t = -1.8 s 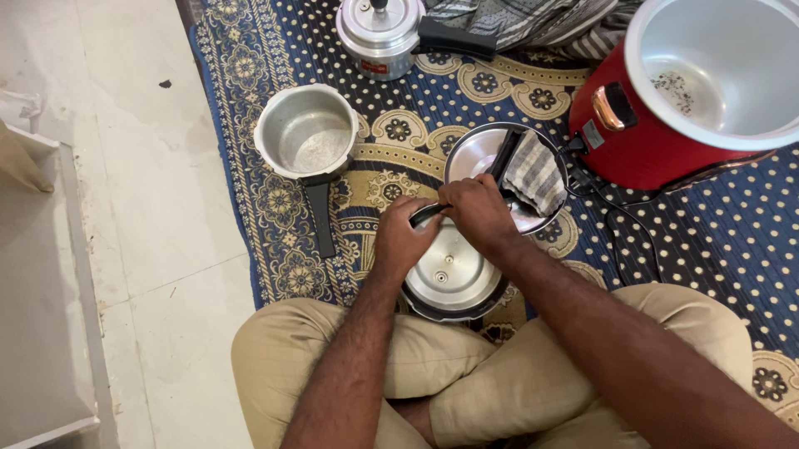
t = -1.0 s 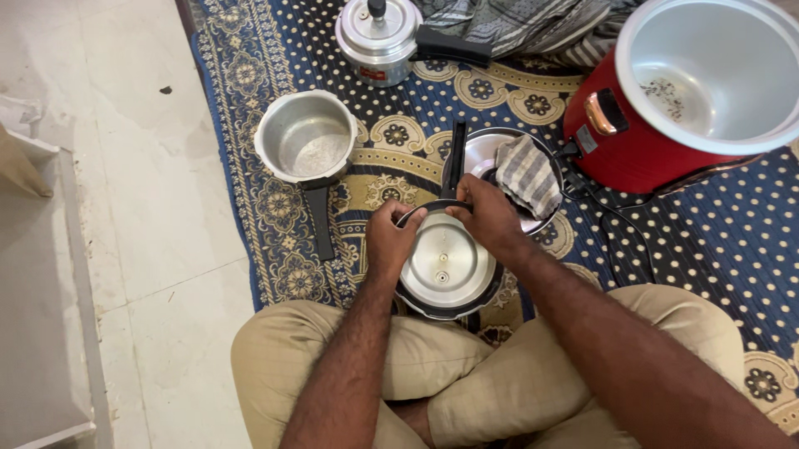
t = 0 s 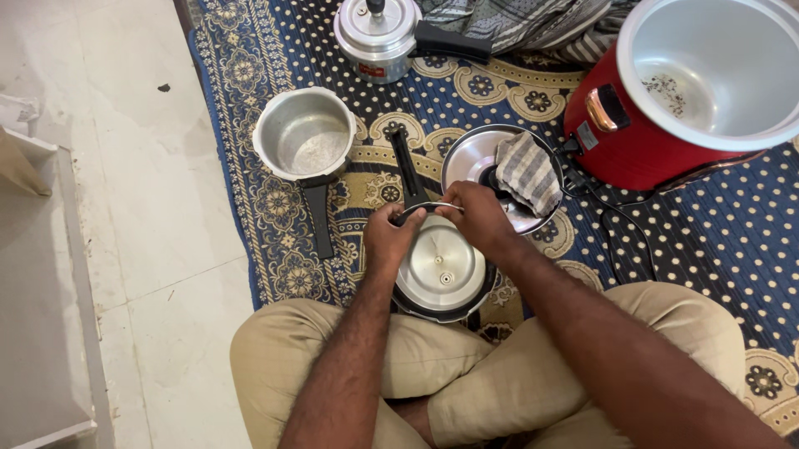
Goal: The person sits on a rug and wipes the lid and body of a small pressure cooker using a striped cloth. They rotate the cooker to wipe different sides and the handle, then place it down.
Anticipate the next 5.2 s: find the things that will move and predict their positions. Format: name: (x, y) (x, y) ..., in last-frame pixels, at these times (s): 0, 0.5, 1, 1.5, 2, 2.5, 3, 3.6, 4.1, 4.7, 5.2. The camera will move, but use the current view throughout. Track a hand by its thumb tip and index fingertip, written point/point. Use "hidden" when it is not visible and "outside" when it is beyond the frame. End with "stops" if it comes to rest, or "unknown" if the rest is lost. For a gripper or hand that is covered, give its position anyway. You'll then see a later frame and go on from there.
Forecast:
pressure cooker lid with black handle: (442, 262) (435, 251) (436, 252) (437, 256) (452, 256) (457, 240) (454, 225) (457, 201) (440, 181) (434, 232) (438, 240)
left hand: (422, 213)/(408, 217) (408, 207)/(393, 220) (422, 212)/(385, 180) (423, 220)/(411, 201) (434, 216)/(428, 210) (430, 209)/(419, 204) (409, 207)/(406, 216) (408, 198)/(401, 192) (411, 214)/(395, 209) (404, 207)/(396, 199) (416, 206)/(406, 206)
right hand: (437, 212)/(447, 205) (442, 207)/(453, 203) (439, 207)/(452, 198) (446, 219)/(447, 200) (448, 214)/(463, 203) (471, 201)/(479, 195) (473, 194)/(484, 175) (486, 157)/(495, 137) (474, 167)/(475, 142) (444, 206)/(448, 184) (451, 199)/(452, 195)

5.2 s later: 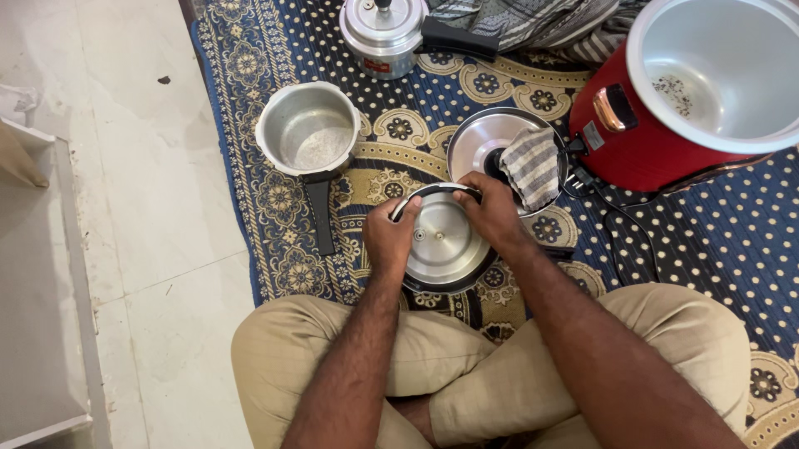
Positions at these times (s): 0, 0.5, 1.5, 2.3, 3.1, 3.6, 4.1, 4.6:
left hand: (419, 202)/(409, 203) (414, 200)/(408, 200) (425, 206)/(414, 195) (427, 206)/(409, 199) (422, 206)/(400, 216) (423, 207)/(400, 215) (403, 205)/(389, 202) (418, 208)/(397, 204)
right hand: (454, 196)/(455, 192) (455, 197)/(461, 192) (438, 199)/(444, 194) (444, 208)/(445, 196) (456, 198)/(478, 193) (447, 207)/(475, 181) (443, 211)/(445, 178) (447, 209)/(452, 190)

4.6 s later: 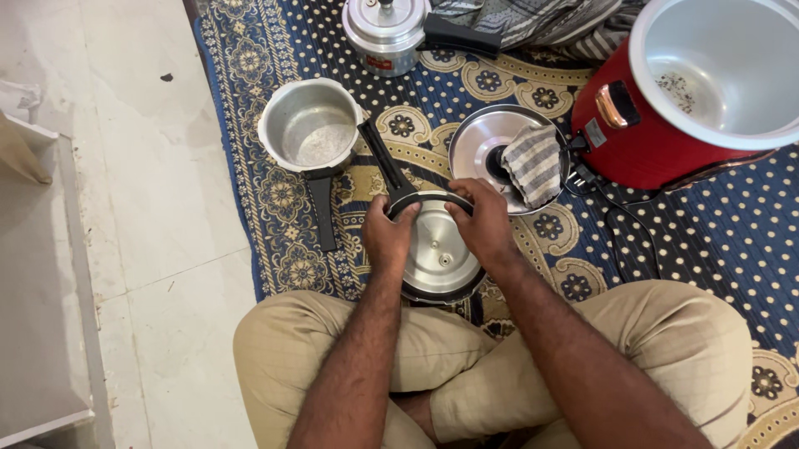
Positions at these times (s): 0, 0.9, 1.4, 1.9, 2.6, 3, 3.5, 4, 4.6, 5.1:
pressure cooker lid with black handle: (436, 246) (431, 248) (469, 268) (441, 146) (483, 94) (465, 107) (431, 139) (416, 155) (413, 155) (407, 160)
small pressure cooker pot: (311, 127) (311, 127) (311, 127) (311, 127) (380, 158) (406, 166) (397, 184) (413, 187) (411, 188) (406, 193)
left hand: (416, 205)/(395, 202) (412, 213)/(418, 196) (467, 246)/(489, 225) (383, 195)/(355, 162) (412, 258)/(398, 232) (429, 275)/(415, 243) (433, 276)/(418, 242) (439, 277)/(421, 249) (438, 274)/(405, 242) (408, 264)/(380, 235)
right hand: (444, 206)/(450, 187) (465, 221)/(447, 176) (517, 272)/(520, 245) (476, 236)/(477, 226) (482, 197)/(487, 205) (479, 205)/(491, 211) (456, 210)/(477, 207) (449, 221)/(473, 210) (446, 224)/(462, 211) (444, 227)/(457, 212)

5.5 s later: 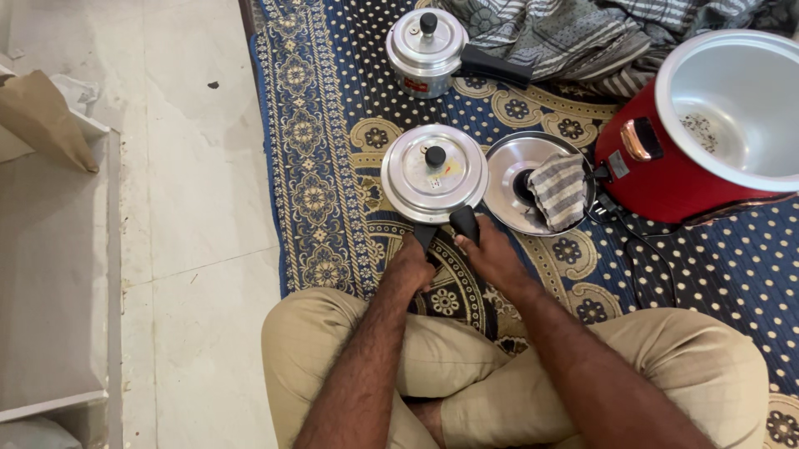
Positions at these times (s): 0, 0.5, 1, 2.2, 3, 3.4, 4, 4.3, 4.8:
pressure cooker lid with black handle: (433, 171) (438, 170) (434, 167) (443, 170) (444, 161) (439, 161) (430, 158) (381, 174) (396, 171)
small pressure cooker pot: (432, 201) (435, 200) (432, 197) (439, 201) (441, 191) (436, 191) (427, 186) (381, 200) (402, 200)
grey and white striped cloth: (558, 191) (558, 191) (558, 191) (558, 191) (558, 191) (558, 191) (552, 171) (567, 160) (560, 171)
left hand: (427, 274)/(398, 238) (428, 272)/(399, 239) (425, 278)/(397, 238) (457, 268)/(426, 245) (451, 233)/(466, 239) (462, 250)/(453, 232) (457, 254)/(439, 236) (456, 244)/(437, 232) (401, 197)/(393, 168)
right hand: (457, 238)/(471, 226) (449, 238)/(463, 225) (457, 234)/(473, 220) (456, 241)/(468, 227) (486, 218)/(471, 209) (479, 217)/(461, 220) (541, 202)/(541, 170) (580, 151)/(595, 142) (596, 152)/(603, 140)

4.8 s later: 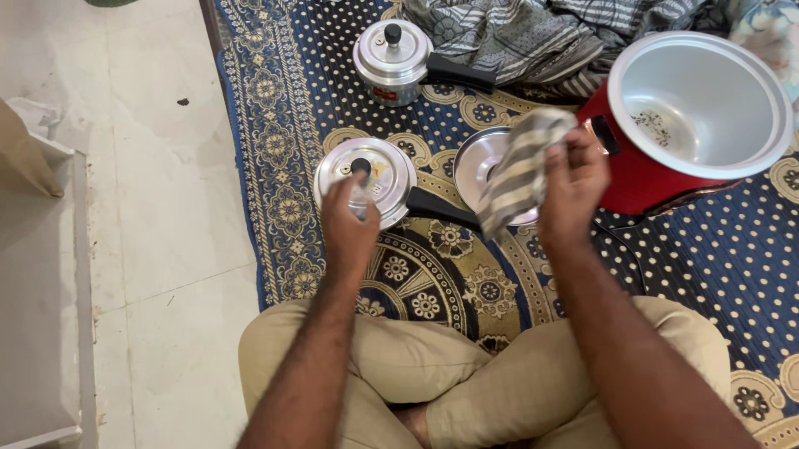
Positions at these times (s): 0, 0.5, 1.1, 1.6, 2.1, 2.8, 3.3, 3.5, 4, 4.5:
pressure cooker lid with black handle: (365, 180) (370, 183) (380, 195) (374, 198) (375, 199) (376, 199) (377, 200) (375, 199) (381, 192) (381, 192)
small pressure cooker pot: (373, 208) (374, 212) (382, 222) (379, 225) (379, 226) (381, 227) (382, 227) (382, 227) (375, 222) (375, 222)
grey and white striped cloth: (522, 168) (414, 204) (413, 219) (450, 251) (417, 239) (431, 252) (496, 269) (495, 215) (436, 242) (443, 221)
left hand: (372, 205)/(362, 177) (378, 215)/(357, 180) (396, 230)/(373, 183) (393, 231)/(369, 185) (392, 231)/(369, 187) (391, 234)/(371, 188) (393, 231)/(364, 182) (402, 212)/(374, 177) (426, 226)/(429, 204) (426, 225)/(419, 189)
right hand: (554, 148)/(559, 136) (425, 237)/(438, 190) (411, 255)/(419, 207) (458, 261)/(467, 239) (422, 240)/(436, 218) (433, 252)/(452, 239) (481, 256)/(478, 253) (519, 201)/(498, 204) (488, 191)/(473, 199) (473, 215)/(483, 171)

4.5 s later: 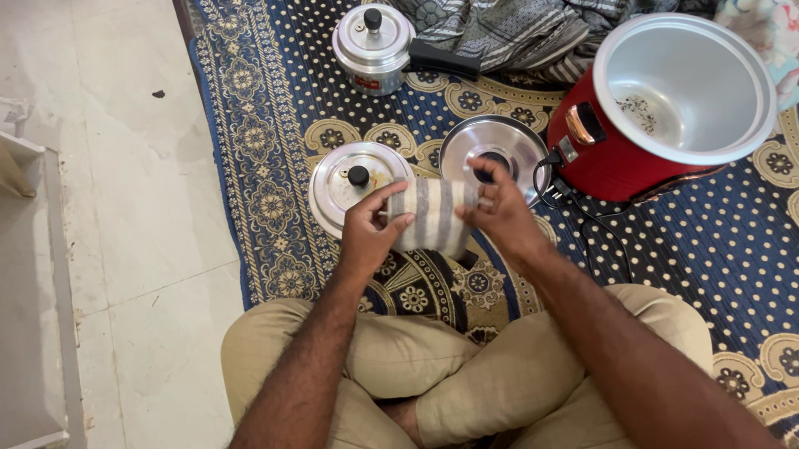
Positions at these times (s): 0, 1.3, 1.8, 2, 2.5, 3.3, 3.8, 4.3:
grey and white striped cloth: (432, 213) (430, 229) (430, 221) (432, 202) (425, 227) (465, 249) (428, 243) (425, 221)
left hand: (415, 217)/(408, 181) (372, 220)/(371, 192) (351, 215)/(359, 209) (357, 220)/(360, 199) (371, 211)/(375, 188) (428, 243)/(425, 220) (378, 207)/(377, 203) (346, 193)/(343, 197)
right hand: (462, 207)/(472, 163) (478, 207)/(467, 194) (483, 198)/(472, 198) (501, 180)/(492, 185) (483, 208)/(476, 213) (493, 185)/(487, 189) (465, 220)/(457, 220) (496, 182)/(496, 185)

